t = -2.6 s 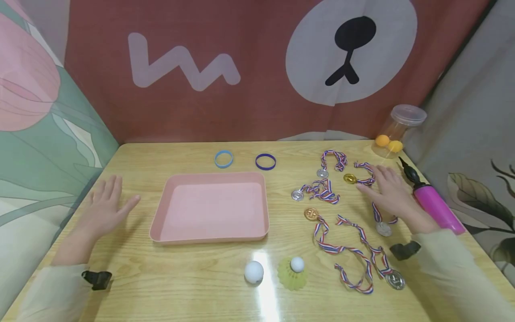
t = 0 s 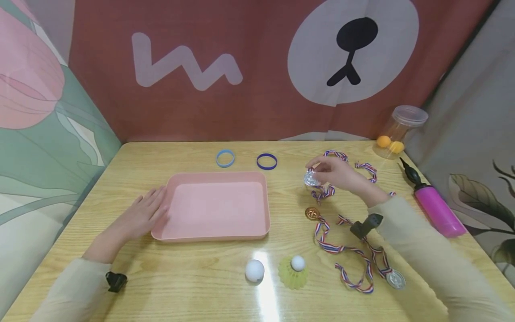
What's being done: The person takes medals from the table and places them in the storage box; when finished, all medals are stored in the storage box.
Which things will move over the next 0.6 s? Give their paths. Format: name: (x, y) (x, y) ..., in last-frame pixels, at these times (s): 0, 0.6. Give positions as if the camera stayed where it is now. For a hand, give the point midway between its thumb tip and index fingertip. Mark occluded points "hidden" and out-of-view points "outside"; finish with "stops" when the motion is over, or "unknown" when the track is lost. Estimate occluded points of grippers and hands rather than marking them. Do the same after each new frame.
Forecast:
silver medal with striped ribbon: (311, 179) (310, 142)
right hand: (312, 172) (312, 135)

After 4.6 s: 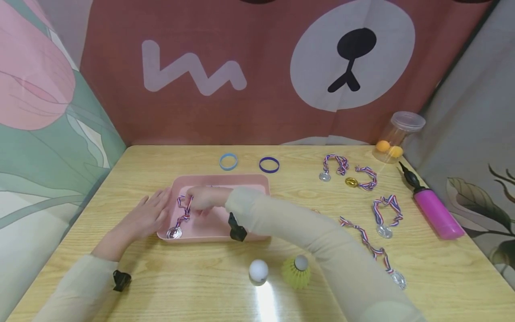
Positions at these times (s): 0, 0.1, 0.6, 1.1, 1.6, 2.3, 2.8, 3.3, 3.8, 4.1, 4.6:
bronze medal with striped ribbon: (316, 215) (316, 215) (316, 215) (316, 215) (316, 215) (316, 215) (316, 215) (316, 215) (321, 208) (331, 192) (352, 172)
right hand: (194, 211) (196, 204) (194, 201) (194, 185) (239, 156) (315, 192) (318, 215) (319, 217) (325, 208) (335, 191) (356, 170)

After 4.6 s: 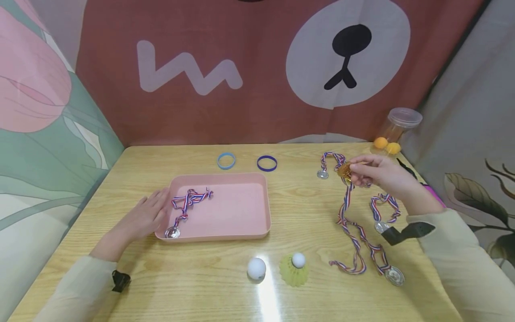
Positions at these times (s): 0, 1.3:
bronze medal with striped ribbon: (345, 169) (295, 94)
right hand: (352, 167) (305, 90)

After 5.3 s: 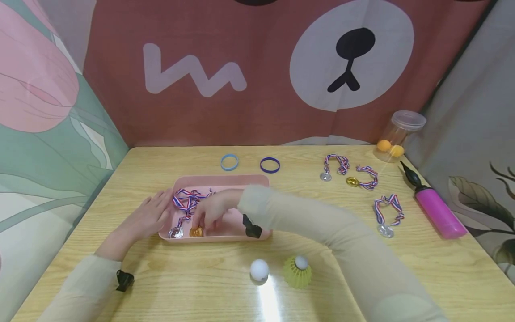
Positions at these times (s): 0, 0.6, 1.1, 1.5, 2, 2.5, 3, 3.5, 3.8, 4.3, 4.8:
right hand: (204, 230) (204, 228) (203, 229) (204, 228) (207, 199) (273, 153) (323, 156) (329, 175) (329, 178) (330, 179) (332, 174)

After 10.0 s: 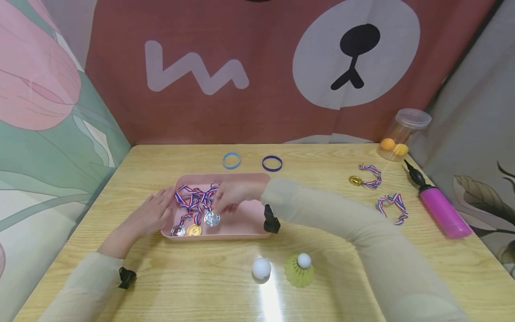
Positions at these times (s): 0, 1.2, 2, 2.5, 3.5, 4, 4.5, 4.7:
silver medal with striped ribbon: (212, 219) (213, 230) stops
right hand: (218, 215) (222, 224) (224, 203) (270, 178) (362, 168) (364, 178) (363, 187) (361, 187)

